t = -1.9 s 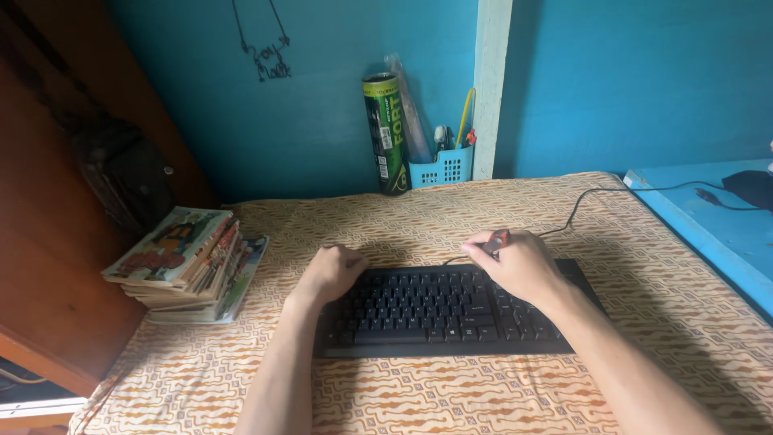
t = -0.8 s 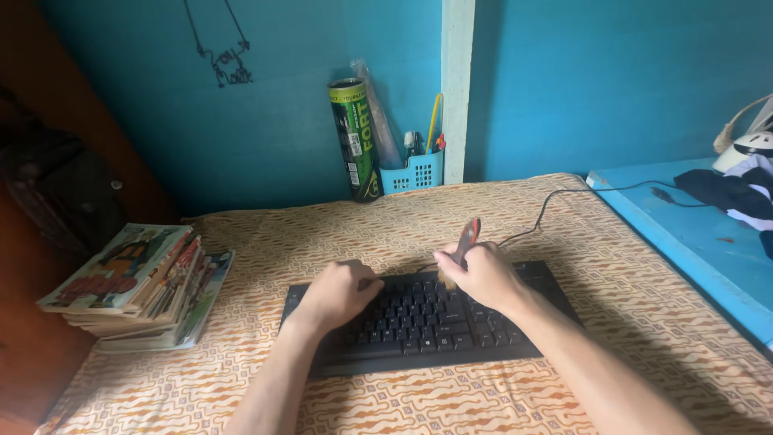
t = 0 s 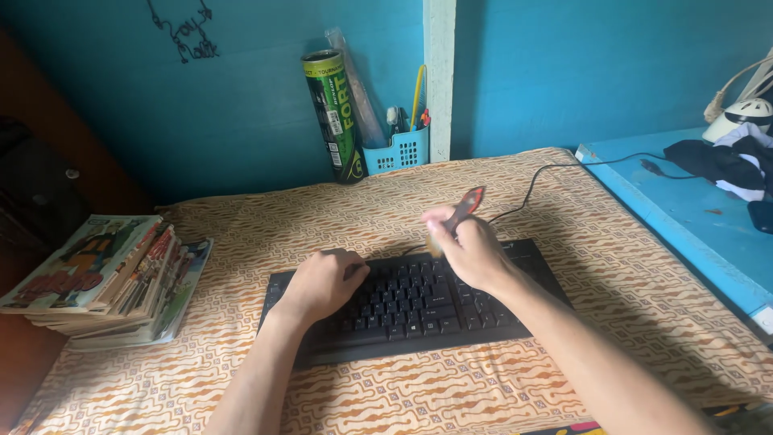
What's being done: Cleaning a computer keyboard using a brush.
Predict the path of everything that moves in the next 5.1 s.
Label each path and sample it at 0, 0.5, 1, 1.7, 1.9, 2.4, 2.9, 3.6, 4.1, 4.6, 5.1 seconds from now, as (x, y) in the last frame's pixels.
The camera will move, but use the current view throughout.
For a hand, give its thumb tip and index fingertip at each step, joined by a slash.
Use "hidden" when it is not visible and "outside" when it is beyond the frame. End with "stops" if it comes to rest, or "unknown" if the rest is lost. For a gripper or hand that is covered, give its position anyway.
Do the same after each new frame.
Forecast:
paintbrush with red and dark handle: (453, 222) (445, 223) (451, 225) (444, 237) (446, 231) (439, 246) (434, 250) (431, 252) (436, 261) (429, 262) (435, 253)
right hand: (434, 224)/(426, 221) (427, 224)/(422, 230) (423, 233)/(414, 230) (421, 241)/(421, 241) (421, 233)/(416, 233) (417, 246)/(419, 244) (410, 247)/(410, 248) (407, 257)/(408, 254) (406, 272)/(407, 259) (401, 269)/(400, 261) (407, 251)/(407, 241)

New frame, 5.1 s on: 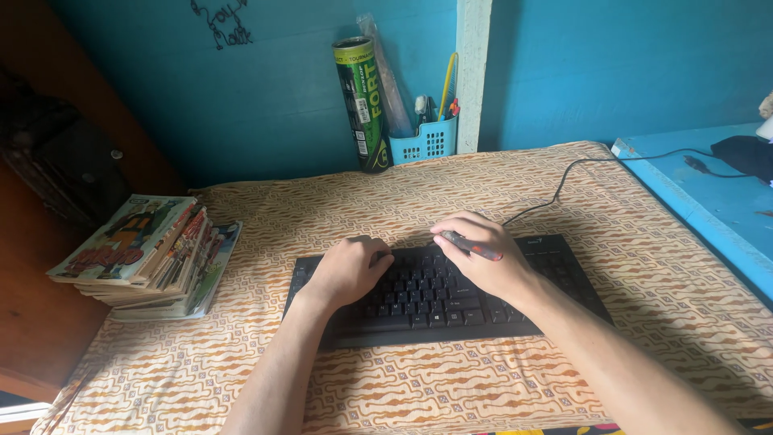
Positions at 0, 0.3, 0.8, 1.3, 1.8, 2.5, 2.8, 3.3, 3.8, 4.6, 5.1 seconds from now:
paintbrush with red and dark handle: (465, 244) (464, 241) (472, 238) (468, 241) (465, 243) (454, 255) (453, 259) (466, 220) (456, 223) (456, 235) (459, 230)
right hand: (436, 241)/(436, 231) (433, 251)/(431, 246) (442, 246)/(442, 238) (453, 248)/(454, 240) (445, 247)/(446, 241) (441, 259)/(440, 247) (433, 265)/(433, 249) (447, 239)/(443, 235) (442, 248)/(440, 247) (443, 250)/(436, 245) (440, 250)/(434, 248)

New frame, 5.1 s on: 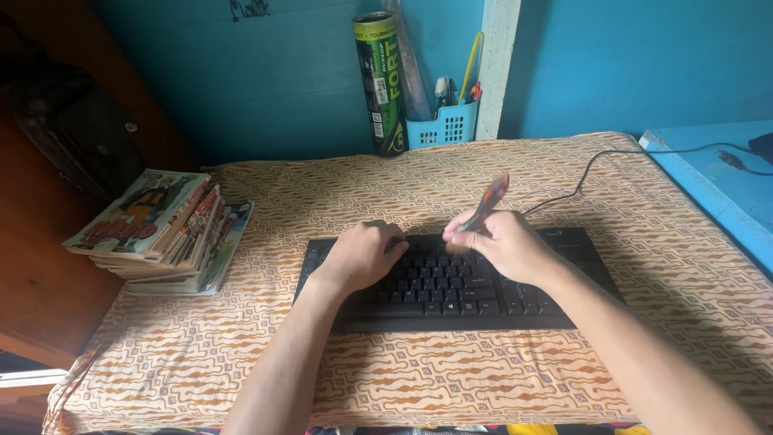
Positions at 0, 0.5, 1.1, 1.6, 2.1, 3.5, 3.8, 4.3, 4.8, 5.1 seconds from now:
paintbrush with red and dark handle: (476, 217) (462, 234) (452, 246) (450, 260) (447, 252) (421, 220) (394, 238) (346, 222) (380, 220) (414, 246)
left hand: (404, 247)/(401, 241) (404, 246)/(400, 241) (402, 245)/(398, 242) (403, 245)/(398, 241) (403, 245)/(399, 240) (427, 262)/(423, 238) (411, 263)/(404, 246) (349, 249)/(342, 257) (387, 235)/(376, 246) (446, 264)/(449, 258)
right hand: (456, 237)/(449, 235) (451, 244)/(444, 239) (439, 266)/(431, 258) (438, 290)/(429, 280) (431, 273)/(426, 265) (441, 247)/(443, 231) (444, 263)/(446, 230) (444, 260)/(446, 230) (444, 263)/(450, 231) (456, 261)/(448, 233)

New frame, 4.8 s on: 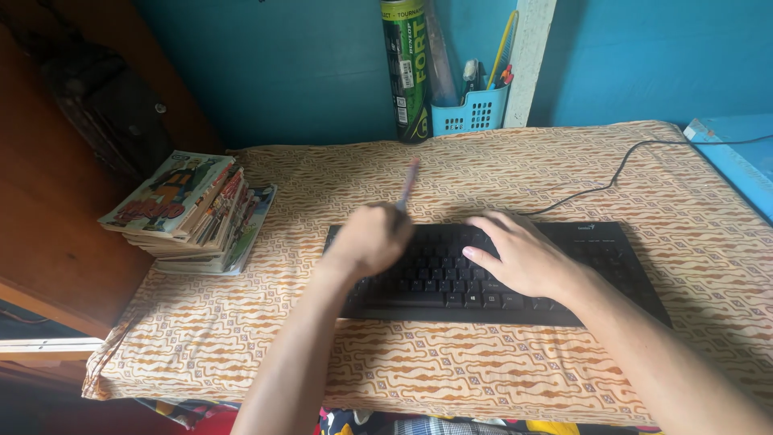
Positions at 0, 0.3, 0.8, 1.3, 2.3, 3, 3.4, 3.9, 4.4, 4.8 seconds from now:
paintbrush with red and dark handle: (402, 205) (438, 233) (358, 202) (427, 222) (425, 226) (431, 225) (407, 208) (410, 211) (418, 216) (418, 218)
left hand: (409, 220)/(397, 231) (470, 252)/(473, 246) (349, 213)/(346, 223) (455, 237)/(455, 238) (434, 202)/(441, 216) (449, 228)/(440, 233) (426, 205)/(420, 213) (429, 209)/(424, 216) (438, 223)/(429, 226) (435, 224)/(420, 229)
right hand: (467, 251)/(473, 219) (479, 250)/(471, 221) (477, 242)/(471, 218) (499, 267)/(490, 216) (493, 273)/(488, 214) (491, 268)/(489, 214) (464, 274)/(480, 217) (468, 280)/(457, 241) (459, 258)/(460, 242) (471, 269)/(469, 259)

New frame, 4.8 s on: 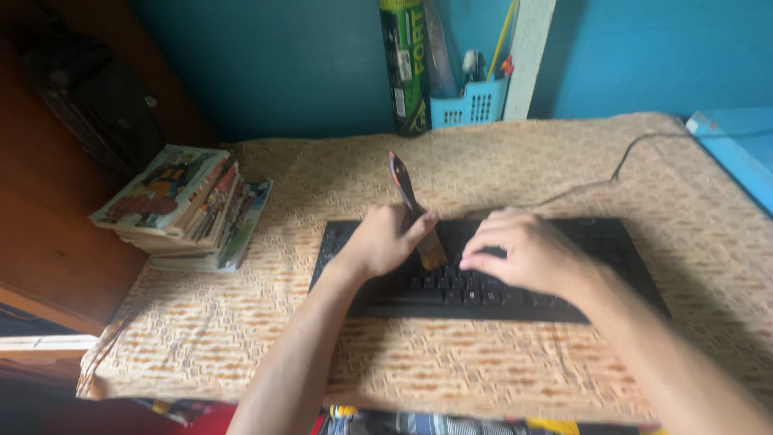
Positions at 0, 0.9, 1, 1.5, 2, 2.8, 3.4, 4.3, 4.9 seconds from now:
paintbrush with red and dark handle: (415, 214) (363, 193) (363, 192) (417, 218) (385, 200) (387, 201) (417, 217) (436, 224) (410, 212)
left hand: (432, 220)/(417, 225) (383, 202)/(371, 209) (381, 198)/(371, 205) (438, 236)/(441, 227) (398, 212)/(391, 221) (399, 215)/(403, 216) (446, 224)/(444, 234) (457, 237)/(447, 257) (428, 226)/(422, 236)
right hand: (469, 266)/(468, 255) (470, 240)/(464, 223) (463, 253)/(463, 222) (478, 236)/(468, 219) (480, 236)/(471, 222) stops

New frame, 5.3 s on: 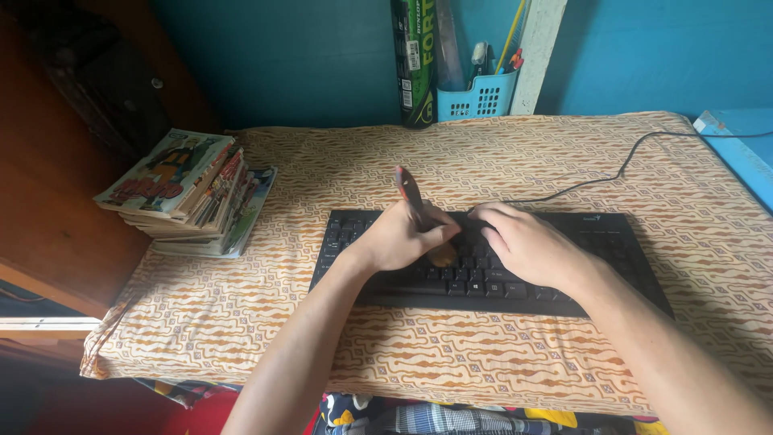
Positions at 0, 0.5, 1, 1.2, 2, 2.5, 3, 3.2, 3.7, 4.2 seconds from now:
paintbrush with red and dark handle: (422, 216) (372, 192) (372, 192) (372, 193) (393, 202) (400, 207) (405, 206) (409, 211) (405, 208) (403, 204)
left hand: (452, 230)/(458, 232) (374, 200)/(367, 207) (400, 190)/(395, 192) (397, 195)/(393, 205) (426, 204)/(418, 214) (434, 203)/(429, 212) (440, 203)/(431, 229) (444, 212)/(427, 230) (441, 213)/(427, 229) (434, 207)/(427, 226)

